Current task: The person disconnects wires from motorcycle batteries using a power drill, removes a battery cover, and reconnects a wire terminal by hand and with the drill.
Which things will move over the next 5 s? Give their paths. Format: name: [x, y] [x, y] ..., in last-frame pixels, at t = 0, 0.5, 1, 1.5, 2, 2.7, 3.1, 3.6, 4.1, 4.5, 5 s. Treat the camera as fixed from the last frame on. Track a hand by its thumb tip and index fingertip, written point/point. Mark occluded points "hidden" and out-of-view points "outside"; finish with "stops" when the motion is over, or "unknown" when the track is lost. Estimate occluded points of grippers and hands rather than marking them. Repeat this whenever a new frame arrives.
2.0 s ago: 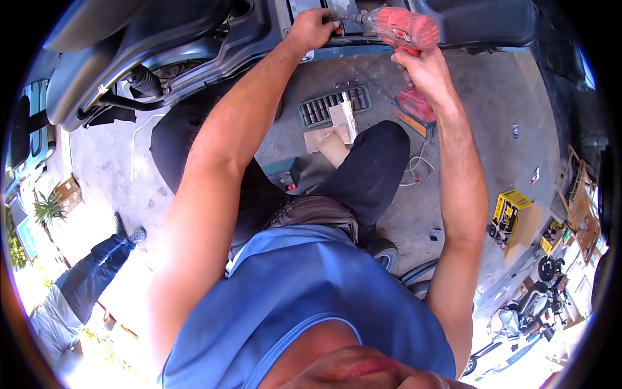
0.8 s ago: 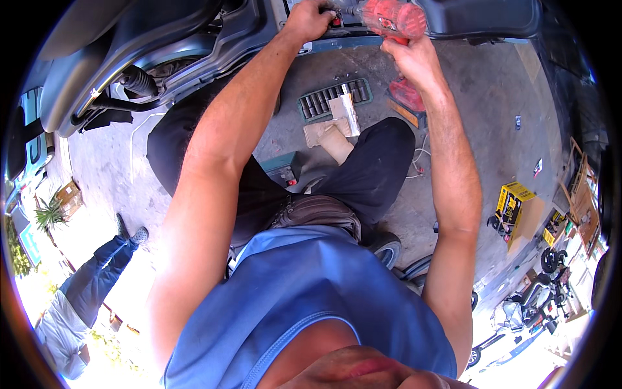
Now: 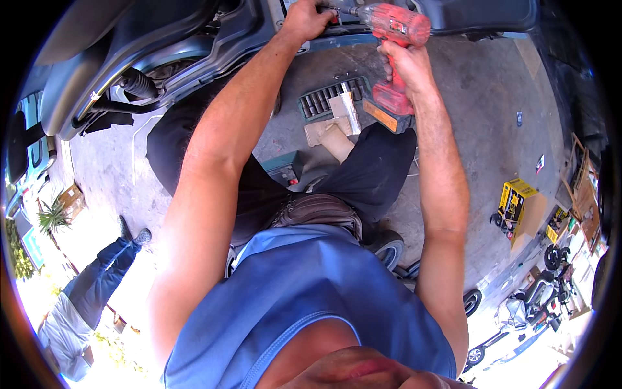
red cordless drill: [396, 49] [400, 51] [399, 36] [403, 52] [405, 70] [422, 59] [419, 50] [422, 48] [419, 50] [417, 48] [497, 135]
left hand: [329, 11]/[329, 11] [328, 11]/[329, 11] [326, 10]/[328, 9] [326, 8]/[329, 8] [326, 10]/[328, 8] [328, 10]/[325, 7] [326, 13]/[320, 7] [327, 14]/[324, 6] [328, 14]/[322, 8] [328, 15]/[324, 8] [422, 43]/[424, 31]
right hand: [381, 47]/[381, 48] [383, 48]/[386, 51] [382, 43]/[387, 41] [383, 9]/[389, 5] [381, 31]/[381, 13] [373, 10]/[381, 14] [359, 0]/[370, 6] outside/[373, 4] [367, 2]/[375, 10] [370, 7]/[377, 11] [483, 125]/[486, 117]

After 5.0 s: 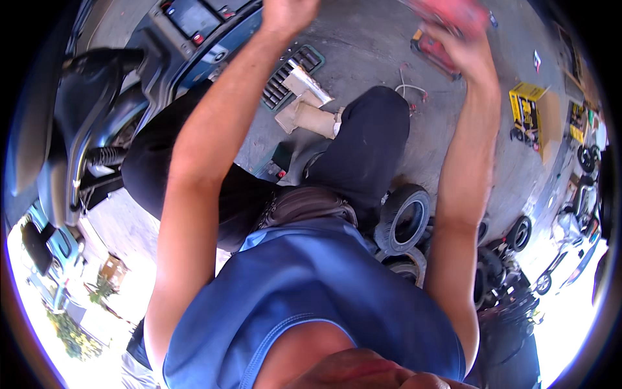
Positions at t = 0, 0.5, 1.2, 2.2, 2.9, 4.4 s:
red cordless drill: [449, 27] [469, 169] [473, 152] [469, 140] [472, 144] [408, 161]
white wire with red ends: [406, 86] [406, 86] [406, 86] [406, 86] [451, 108] [398, 79]
white wire with red ends: [405, 117] [405, 117] [406, 123] [386, 61] stops
left hand: outside [397, 107]/[399, 101] [391, 131]/[388, 127] [374, 109]/[375, 101] [442, 67]/[436, 68] [286, 60]/[285, 56]
right hand: [425, 25]/[425, 14] [456, 161]/[465, 161] [468, 138]/[480, 141] [459, 122]/[477, 123] [466, 127]/[484, 131] [374, 125]/[406, 120]

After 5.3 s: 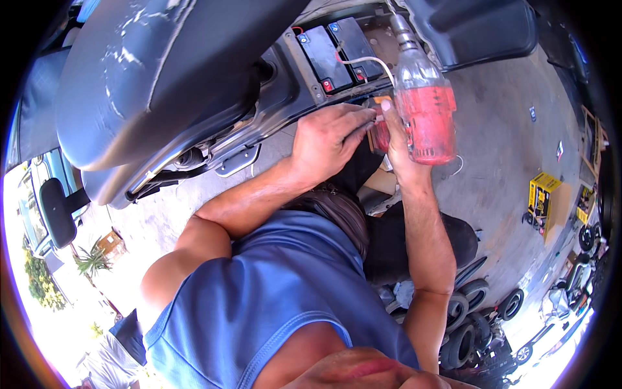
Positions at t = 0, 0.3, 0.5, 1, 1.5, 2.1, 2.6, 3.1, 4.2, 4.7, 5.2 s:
red cordless drill: [420, 115] [416, 117] [408, 116] [426, 125] [387, 115] [382, 105] [382, 104] [363, 65] [384, 85] [378, 85] [364, 77]
white wire with red ends: [379, 62] [381, 72] [374, 68] [366, 52] [359, 55] [360, 57] [360, 58] hidden [363, 46] [363, 47] [372, 43]
left hand: [364, 127]/[370, 114] [367, 136]/[367, 118] [352, 115]/[353, 98] [331, 74]/[335, 64] [327, 86]/[330, 75] [326, 85]/[332, 75] [326, 85]/[331, 75] [325, 77]/[328, 69] [323, 77]/[331, 71] [322, 78]/[330, 75] [328, 79]/[330, 73]
right hand: [384, 105]/[390, 105] [381, 106]/[390, 102] [376, 106]/[392, 101] [403, 116]/[420, 110] [375, 128]/[385, 114] [373, 121]/[381, 110] [373, 120]/[380, 107] [376, 90]/[384, 83] [376, 107]/[382, 95] [371, 106]/[379, 100] [372, 99]/[378, 98]

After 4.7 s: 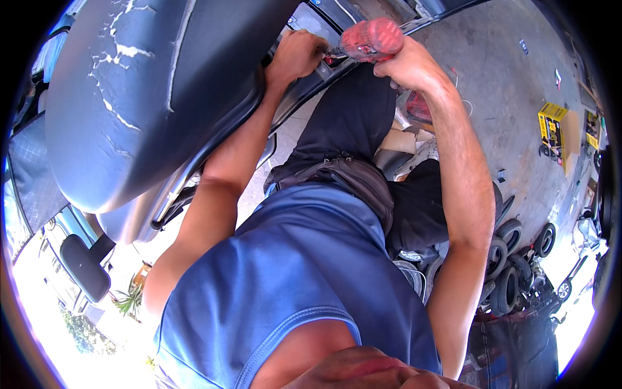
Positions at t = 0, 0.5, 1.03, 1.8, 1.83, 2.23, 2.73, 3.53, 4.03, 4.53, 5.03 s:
red cordless drill: [379, 47] [363, 42] [340, 37] [342, 37] [342, 37] [340, 37] [410, 34] [507, 250] [502, 151] [450, 98] [441, 111]
white wire with red ends: [348, 15] [356, 9] hidden hidden hidden hidden [367, 34] stops
left hand: [318, 54]/[325, 49] [324, 53]/[323, 47] [322, 48]/[323, 37] [320, 48]/[320, 44] [320, 48]/[320, 44] [322, 48]/[323, 43] [356, 30]/[358, 17] [445, 115]/[446, 109] [458, 51]/[461, 56] [355, 10]/[367, 19] [366, 3]/[376, 16]
right hand: [379, 68]/[383, 61] [378, 62]/[383, 59] [362, 50]/[367, 43] [365, 46]/[365, 47] [365, 46]/[366, 47] [363, 48]/[365, 46] [432, 63]/[432, 55] [496, 239]/[508, 239] [482, 158]/[493, 139] [426, 110]/[433, 92] [422, 117]/[435, 87]

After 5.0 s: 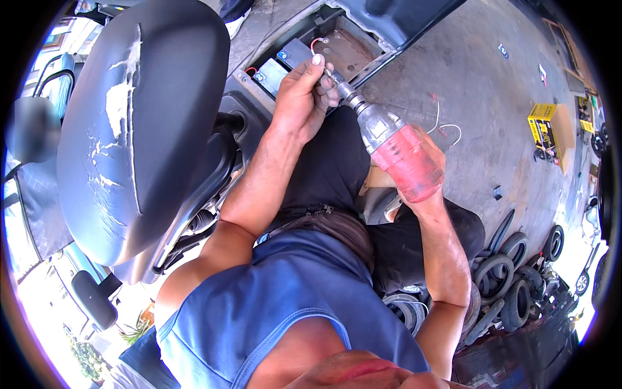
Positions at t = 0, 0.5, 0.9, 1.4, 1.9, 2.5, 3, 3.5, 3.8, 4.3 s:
red cordless drill: [400, 154] [411, 141] [428, 131] [422, 118] [352, 87] [318, 70] [294, 44] [273, 31] [277, 36] [281, 39]
white wire with red ends: [314, 47] [320, 66] [323, 76] [326, 86] [318, 85] stops
left hand: [315, 57]/[326, 69] [333, 23]/[356, 32] [345, 8]/[384, 20] [323, 38]/[318, 33] [280, 52]/[282, 49] [280, 51]/[281, 53] [281, 51]/[280, 48] stops
right hand: [383, 163]/[391, 131] [389, 132]/[402, 102] [397, 126]/[407, 110] [391, 120]/[404, 108] [347, 101]/[353, 79] [326, 85]/[332, 67] [324, 64]/[330, 54] [315, 51]/[318, 48] [295, 46]/[302, 50] [301, 41]/[306, 46]

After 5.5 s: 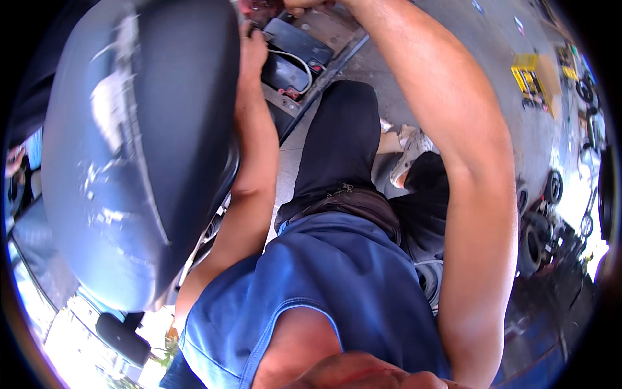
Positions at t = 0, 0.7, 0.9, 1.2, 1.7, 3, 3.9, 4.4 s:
red cordless drill: [264, 8] [462, 136] [454, 136] [447, 136] [461, 153] stops
white wire with red ends: [302, 63] [279, 62] stops
teal and black battery: hidden [382, 185] [382, 185] [359, 195] [423, 162] outside [312, 10] [320, 16]
left hand: [258, 27]/[254, 24] [398, 115]/[403, 102] [404, 153]/[388, 133] [365, 212]/[342, 191] [405, 190]/[396, 161] outside [291, 5]/[307, 12] [285, 16]/[304, 19]
right hand: [296, 10]/[292, 3] [456, 144]/[462, 128] [450, 144]/[457, 131] [442, 144]/[450, 134] [437, 89]/[428, 87] [320, 0]/outside [313, 25]/outside [347, 36]/[337, 20]

